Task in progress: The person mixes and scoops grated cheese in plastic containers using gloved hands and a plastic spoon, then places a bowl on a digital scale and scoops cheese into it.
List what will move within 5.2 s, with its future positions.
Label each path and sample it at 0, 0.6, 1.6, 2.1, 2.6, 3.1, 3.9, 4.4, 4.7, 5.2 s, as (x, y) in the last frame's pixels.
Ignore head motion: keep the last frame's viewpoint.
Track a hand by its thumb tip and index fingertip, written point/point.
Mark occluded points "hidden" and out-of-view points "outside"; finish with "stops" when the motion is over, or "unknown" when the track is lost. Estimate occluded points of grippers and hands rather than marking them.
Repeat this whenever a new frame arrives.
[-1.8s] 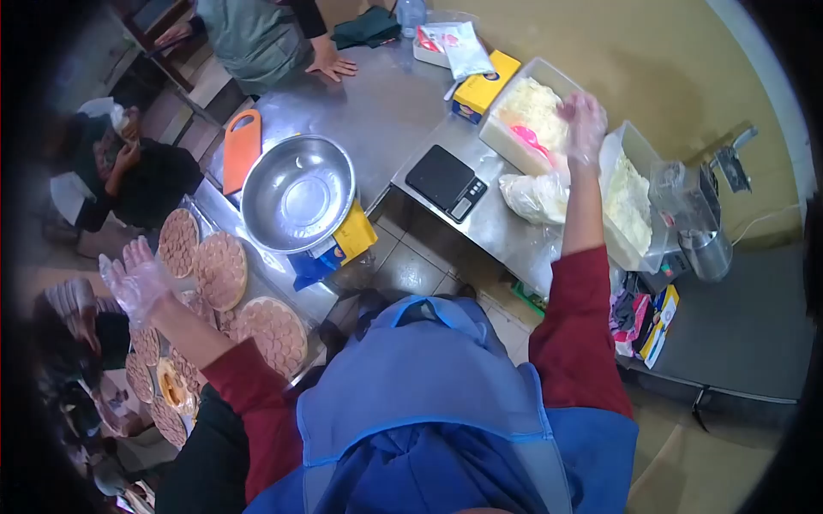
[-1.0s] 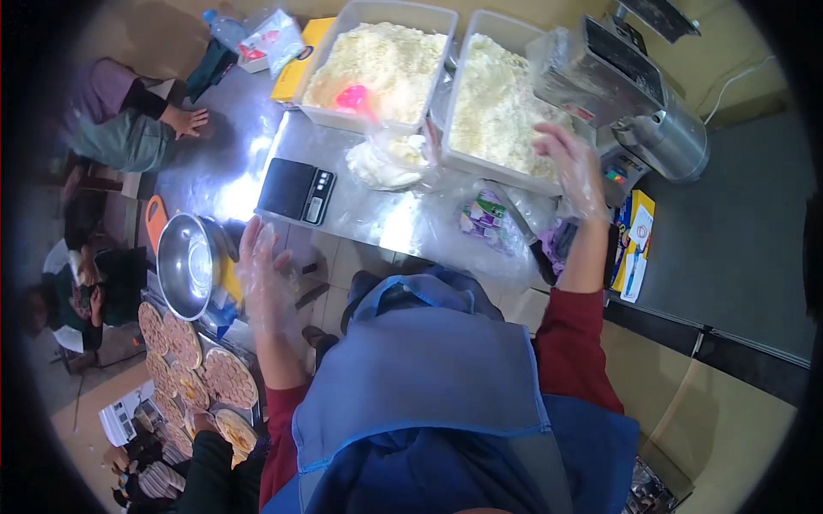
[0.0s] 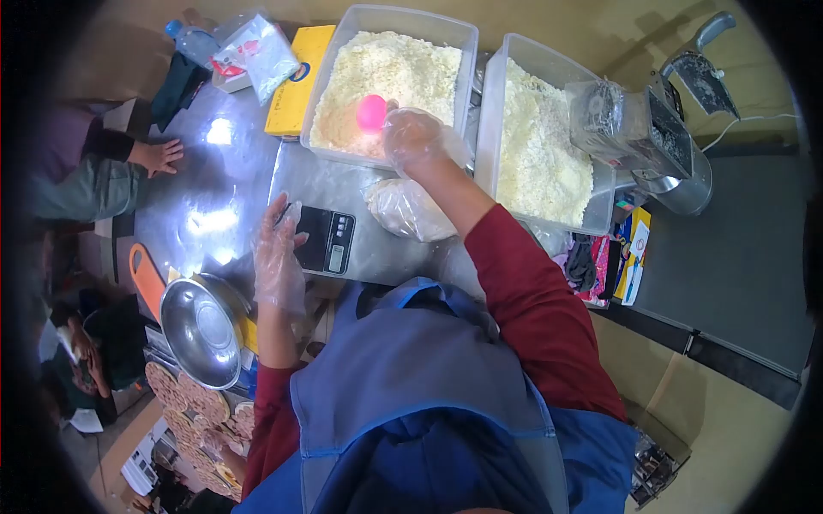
pink plastic spoon: (381, 118) (586, 174) (561, 139) (562, 173) (539, 155) (539, 137) (535, 141) (538, 157) (556, 197) (590, 182)
left hand: (288, 216)/(284, 198) (499, 177)/(490, 142) (499, 156)/(489, 121) (500, 155)/(488, 122) (501, 154)/(489, 126) (502, 153)/(490, 125) (503, 153)/(490, 125) (503, 146)/(492, 130) (503, 155)/(499, 121) (544, 197)/(549, 189)
right hand: (387, 119)/(396, 127) (587, 192)/(590, 196) (565, 156)/(567, 155) (576, 202)/(576, 179) (554, 176)/(548, 163) (546, 155)/(549, 144) (546, 154)/(545, 142) (546, 173)/(548, 156) (574, 207)/(572, 188) (594, 200)/(599, 182)

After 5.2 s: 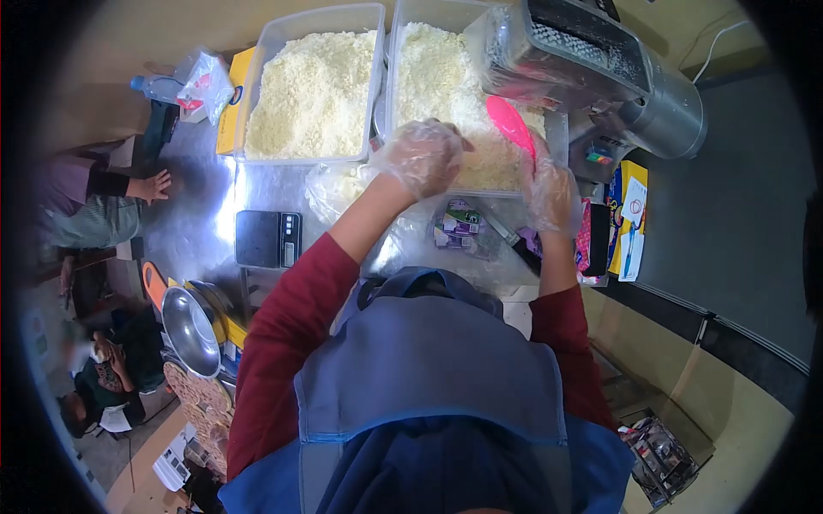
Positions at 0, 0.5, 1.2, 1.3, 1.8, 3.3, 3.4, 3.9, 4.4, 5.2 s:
pink plastic spoon: (518, 132) (519, 129) (481, 129) (434, 142) (458, 158) (482, 117) (483, 119) (483, 121) (436, 145) (446, 120)
clear plastic tub of grated cheese: (471, 98) (471, 100) (454, 104) (454, 104) (454, 104) (463, 105) (466, 106) (472, 107) (464, 107) (467, 99)
left hand: (455, 161)/(463, 150) (460, 129)/(463, 126) (329, 203)/(328, 185) (339, 210)/(337, 193) (331, 175)/(325, 171) (403, 147)/(409, 143) (415, 142)/(416, 142) (440, 133)/(437, 125) (337, 205)/(331, 187) (400, 115)/(384, 81)
right hand: (527, 153)/(533, 130) (528, 151)/(531, 131) (488, 139)/(492, 128) (456, 149)/(461, 138) (479, 171)/(485, 154) (496, 146)/(498, 118) (495, 144)/(498, 117) (496, 145)/(498, 121) (455, 154)/(462, 144) (448, 129)/(461, 131)

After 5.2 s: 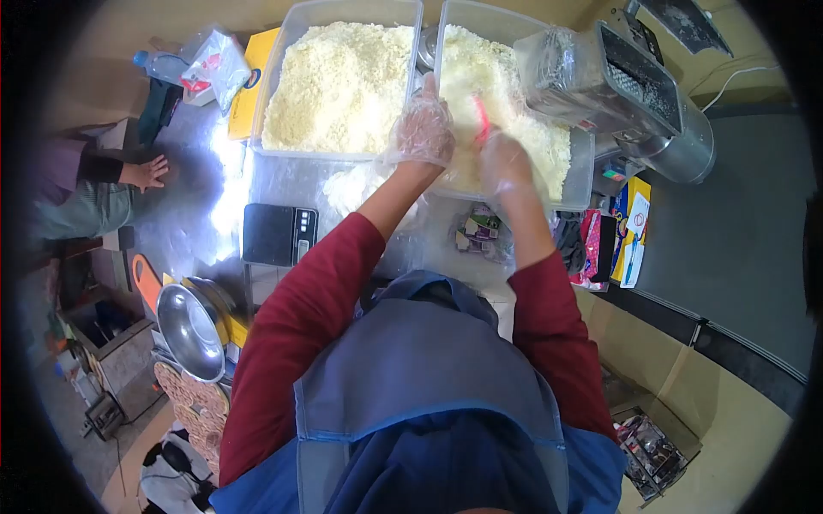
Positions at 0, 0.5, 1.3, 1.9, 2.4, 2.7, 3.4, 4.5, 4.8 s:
pink plastic spoon: (484, 127) (500, 117) (494, 93) (522, 68) (504, 84) (492, 93) hidden (511, 127) (479, 123)
clear plastic tub of grated cheese: (508, 111) (504, 106) (503, 106) (503, 102) (504, 100) (503, 100) (499, 96) (504, 102) (508, 107)
left hand: (442, 118)/(429, 82) (443, 103)/(427, 74) (444, 108)/(429, 80) (446, 109)/(430, 79) (446, 110)/(430, 79) (447, 110)/(429, 80) (443, 107)/(427, 77) (441, 102)/(428, 78) (440, 101)/(428, 80)
right hand: (487, 137)/(494, 140) (503, 135)/(511, 119) (494, 102)/(503, 97) (521, 85)/(535, 84) (542, 126)/(553, 117) (501, 114)/(512, 104) (541, 112)/(552, 98) (525, 156)/(531, 132) (503, 141)/(503, 128)

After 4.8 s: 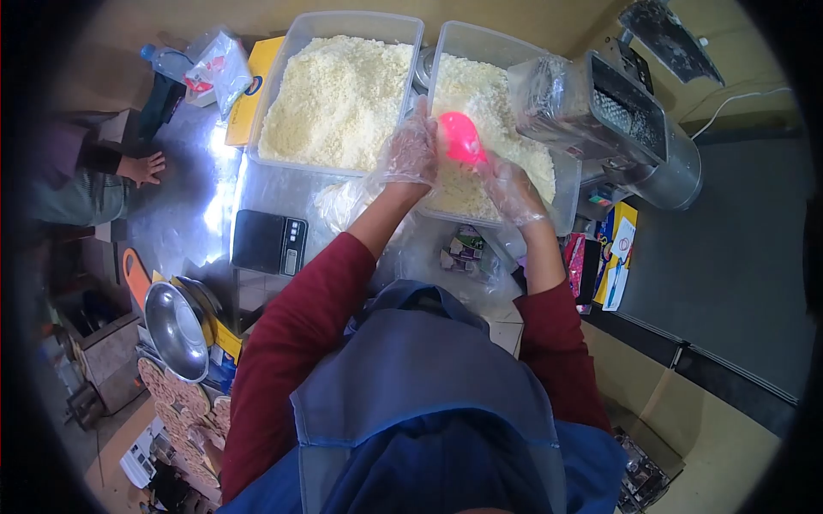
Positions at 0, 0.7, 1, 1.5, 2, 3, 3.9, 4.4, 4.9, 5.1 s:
pink plastic spoon: (468, 146) (540, 196) (525, 173) (499, 137) (543, 186) (524, 175) (544, 214) (555, 177) (523, 182) (507, 189)
right hand: (490, 165)/(491, 152) (546, 203)/(556, 207) (498, 153)/(505, 151) (502, 164)/(511, 157) (539, 192)/(550, 200) (522, 185)/(526, 193) (552, 222)/(560, 223) (549, 188)/(559, 192) (539, 195)/(549, 196) (530, 199)/(535, 191)

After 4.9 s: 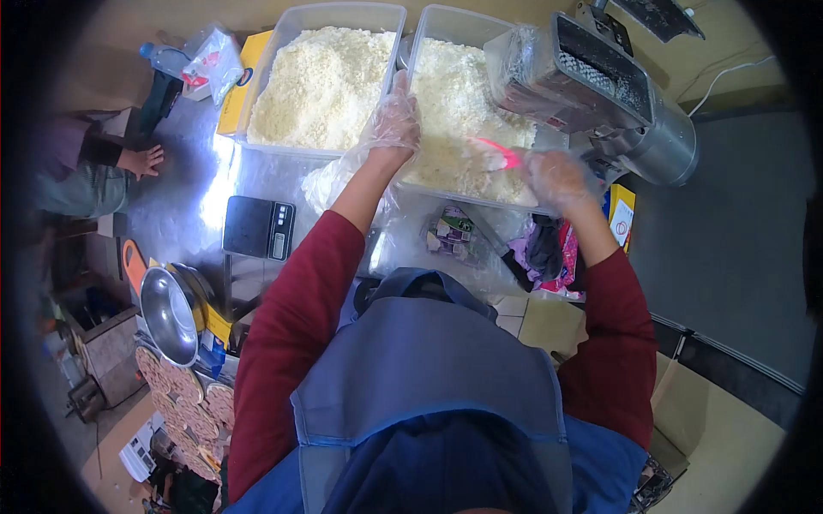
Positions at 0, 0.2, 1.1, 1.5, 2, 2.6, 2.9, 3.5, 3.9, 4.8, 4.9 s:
pink plastic spoon: (504, 155) (488, 162) (502, 135) (513, 138) (512, 141) (512, 141) (513, 141) (503, 151) (465, 164) (492, 171) (523, 161)
left hand: (414, 104)/(402, 79) (410, 100)/(399, 76) (410, 97)/(400, 71) (452, 162)/(457, 156) (471, 156)/(457, 151) (487, 160)/(483, 154) (484, 163)/(479, 161) (383, 170)/(378, 165) (354, 198)/(352, 181) (422, 81)/(412, 74) (421, 78)/(415, 71)
right hand: (521, 168)/(533, 170) (511, 171)/(518, 165) (520, 163)/(518, 139) (526, 162)/(529, 142) (524, 166)/(528, 146) (524, 167)/(528, 147) (524, 166)/(528, 146) (520, 169)/(520, 153) (493, 176)/(492, 166) (515, 176)/(519, 178) (538, 175)/(541, 179)

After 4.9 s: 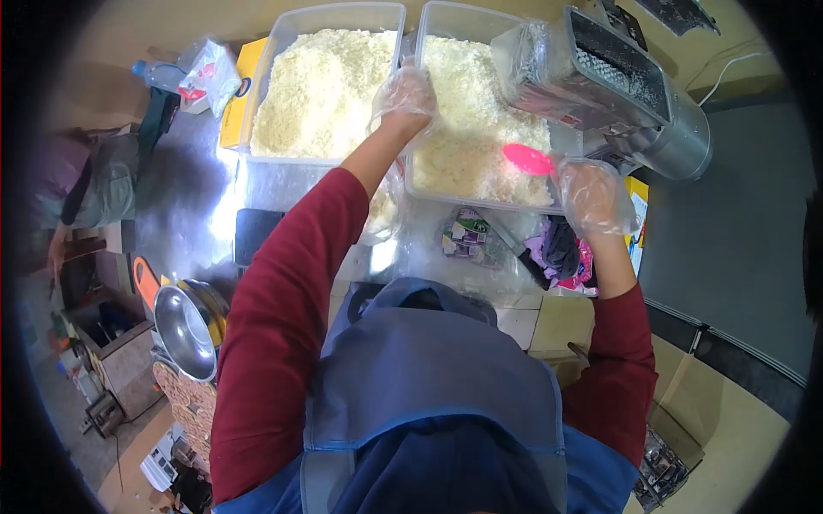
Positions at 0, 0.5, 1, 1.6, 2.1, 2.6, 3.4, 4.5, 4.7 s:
pink plastic spoon: (538, 162) (508, 161) (478, 161) (491, 179) (476, 156) (499, 139) (491, 172) (491, 162) (504, 139)
left hand: (427, 79)/(420, 72) (423, 71)/(416, 67) (421, 71)/(416, 68) (421, 68)/(416, 68) (420, 69)/(416, 70) (422, 69)/(418, 69) (421, 71)/(412, 67) stops
right hand: (554, 176)/(557, 180) (499, 185)/(502, 189) (497, 168)/(514, 172) (485, 191)/(489, 185) (493, 166)/(503, 161) (521, 160)/(523, 156) (523, 176)/(514, 170) (488, 172)/(498, 175) (516, 156)/(528, 155)

